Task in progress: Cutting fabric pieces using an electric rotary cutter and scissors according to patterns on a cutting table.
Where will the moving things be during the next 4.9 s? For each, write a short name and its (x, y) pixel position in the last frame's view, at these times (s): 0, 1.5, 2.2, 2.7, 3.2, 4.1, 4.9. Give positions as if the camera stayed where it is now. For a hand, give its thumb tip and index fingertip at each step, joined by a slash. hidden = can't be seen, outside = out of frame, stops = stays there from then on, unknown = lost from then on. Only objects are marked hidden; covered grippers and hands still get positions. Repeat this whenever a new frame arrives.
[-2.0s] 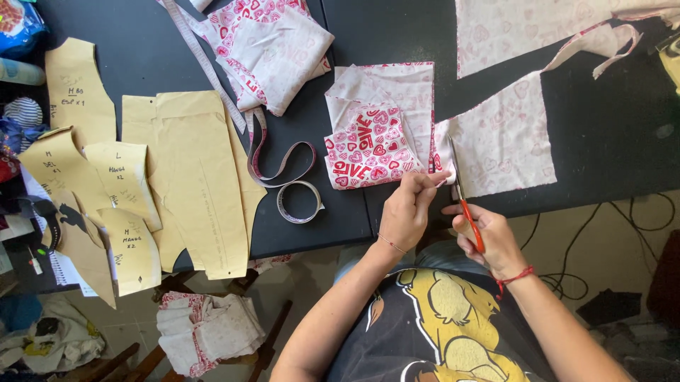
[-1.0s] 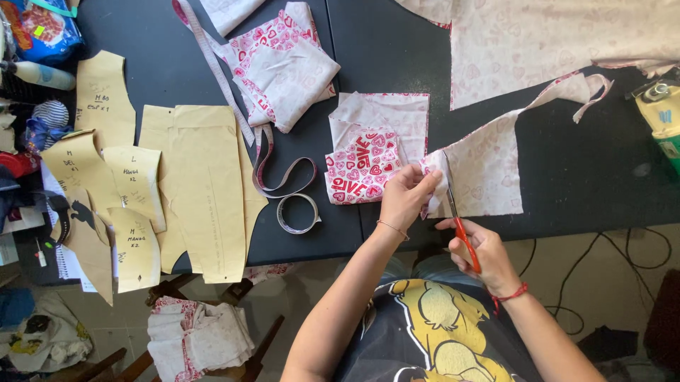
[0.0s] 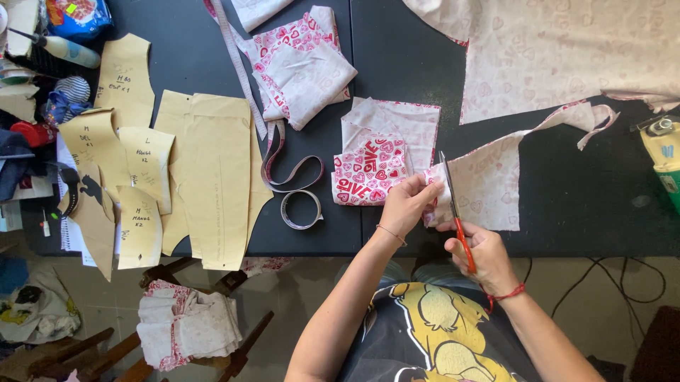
orange-handled scissors: (458, 221) (467, 271) (463, 284) (463, 270) (457, 265) (463, 265) (464, 252)
fabric scrap with long tail: (487, 183) (466, 192) (471, 185) (475, 186) stops
left hand: (444, 186)/(438, 192) (302, 277)/(302, 282) (450, 234)/(452, 237) (452, 224)/(443, 215) (443, 220)/(436, 215) (447, 222)/(439, 217) (456, 220)/(446, 210)
right hand: (443, 238)/(440, 226) (461, 288)/(448, 276) (451, 301)/(441, 291) (454, 281)/(447, 271) (446, 276)/(441, 270) (454, 274)/(446, 268) (451, 259)/(447, 254)

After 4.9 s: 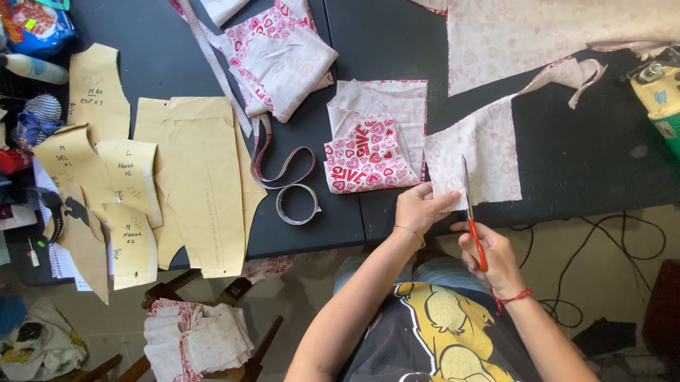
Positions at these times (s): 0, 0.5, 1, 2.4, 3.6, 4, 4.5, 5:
orange-handled scissors: (472, 223) (473, 221) (469, 210) (509, 153) (490, 152) (472, 166) (477, 179) (498, 266)
fabric scrap with long tail: (478, 154) (479, 152) (477, 155) (484, 156) (471, 154) (452, 154) (447, 163) (447, 163)
small fabric rectangle: hidden hidden hidden (452, 179) (447, 186) (436, 192) (404, 156) (372, 142)
left hand: (459, 192)/(448, 184) (456, 184)/(444, 177) (458, 189)/(447, 181) (460, 180)/(455, 173) (458, 188)/(451, 184) (442, 197)/(438, 190) (395, 163)/(397, 152) (414, 201)/(405, 205)
right hand: (460, 231)/(454, 227) (460, 232)/(457, 227) (455, 219)/(454, 216) (527, 168)/(513, 179) (517, 175)/(492, 174) (491, 187)/(475, 191) (488, 206)/(465, 197) (501, 281)/(482, 282)

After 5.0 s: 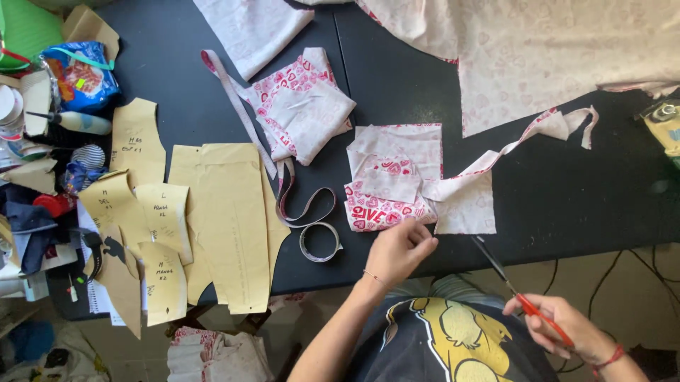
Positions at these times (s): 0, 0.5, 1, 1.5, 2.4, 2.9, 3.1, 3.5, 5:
orange-handled scissors: (520, 298) (509, 290) (516, 291) (514, 289) (510, 273) (508, 256) (505, 252) (503, 251) (517, 195)
fabric scrap with long tail: (465, 198) (479, 196) (494, 201) (493, 201) (494, 201) (494, 196) (493, 197) (493, 196) (485, 197)
left hand: (432, 239)/(424, 241) (469, 237)/(469, 234) (488, 248)/(480, 249) (486, 248)/(481, 248) (489, 249)/(481, 252) (488, 228)/(480, 226) (487, 229)/(483, 226) (486, 231)/(482, 225) (478, 217)/(477, 218)
right hand: (524, 315)/(504, 314) (505, 314)/(484, 306) (502, 308)/(483, 300) (494, 310)/(483, 302) (486, 297)/(481, 286) (489, 278)/(476, 269) (484, 272)/(475, 261) (482, 273)/(476, 261) (551, 219)/(534, 209)

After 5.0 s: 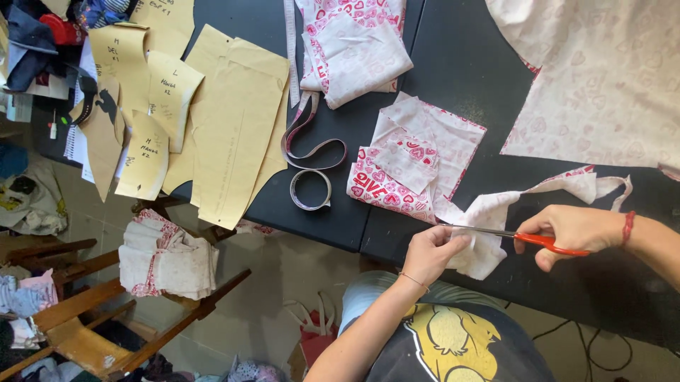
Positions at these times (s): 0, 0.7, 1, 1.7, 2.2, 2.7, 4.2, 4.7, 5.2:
orange-handled scissors: (517, 236) (514, 238) (550, 229) (551, 231) (535, 233) stops
fabric scrap with long tail: (483, 223) (485, 219) (483, 223) (483, 223) (465, 221) (453, 193) stops
small fabric rectangle: (406, 159) (406, 159) (406, 159) (406, 159) (406, 159) (392, 151) (392, 165) (450, 161) (439, 158)
small fabric rectangle: (459, 248) (461, 250) (389, 172) (394, 190) (339, 156) (332, 167) (375, 161) hidden hidden
small folded white fabric with pink edge: (361, 58) (361, 58) (361, 58) (361, 58) (361, 58) (361, 58) (361, 58) (353, 31) outside
left hand: (469, 239)/(467, 240) (471, 249)/(458, 258) (394, 173)/(392, 163) (407, 195)/(398, 187) (355, 157)/(351, 151) (342, 169)/(343, 162) (376, 152)/(364, 156) (315, 36)/(321, 25) outside
right hand: (534, 271)/(523, 255) (534, 273)/(515, 258) (534, 266)/(542, 240) (482, 232)/(484, 208) (470, 182)/(481, 167) (381, 155)/(386, 146) (390, 160)/(386, 157) (455, 146)/(457, 143) (443, 141)/(445, 137)

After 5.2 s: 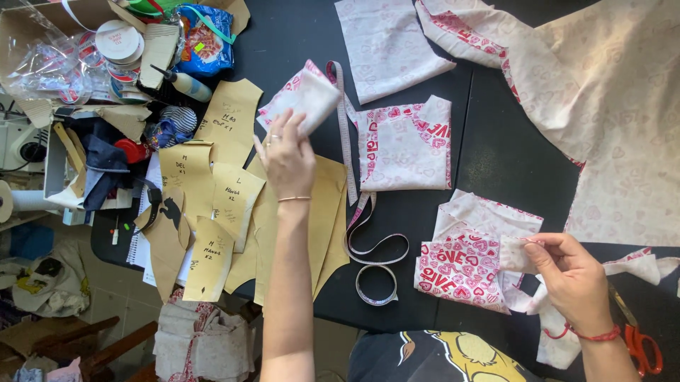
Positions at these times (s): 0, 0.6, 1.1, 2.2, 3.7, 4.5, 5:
small fabric rectangle: (516, 255) (529, 215) (530, 160) (558, 284) (462, 255) (558, 253) (514, 293)
small folded white fabric with pink edge: (302, 101) (305, 120) stops
folded white fabric with heart-print border: (405, 146) (412, 145) (404, 139) (422, 142) (411, 152) stops
folded LOVE-print fabric stack: (473, 255) (473, 255) (473, 255) (473, 255) (473, 255) (489, 257) (493, 253)
left hand: (304, 135)/(307, 116) (408, 141)/(400, 134) (407, 140)/(405, 139) (436, 161)/(423, 130) (445, 260)/(437, 250) (478, 284)/(466, 275) (489, 291)/(502, 279)
right hand: (530, 249)/(529, 243) (544, 215)/(552, 210) (545, 154)/(564, 135) (575, 282)/(573, 275) (474, 271)/(478, 257) (567, 271)/(575, 260) (542, 281)/(534, 265)

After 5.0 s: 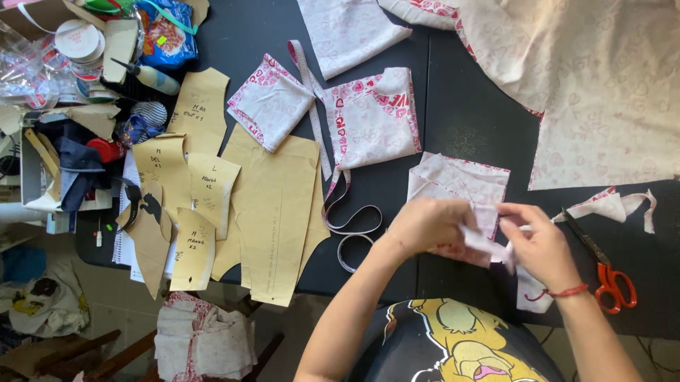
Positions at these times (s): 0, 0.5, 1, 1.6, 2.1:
folded white fabric with heart-print border: (372, 118) (372, 118) (376, 148) (249, 299) hidden
folded LOVE-print fabric stack: (459, 207) (454, 201) (493, 90) (280, 308) outside
left hand: (456, 241)/(467, 228) (376, 173)/(364, 171) (373, 155)/(367, 146) (269, 359)/(271, 338) outside
right hand: (504, 225)/(496, 211) (447, 246)/(436, 227) (503, 133)/(514, 102) outside outside

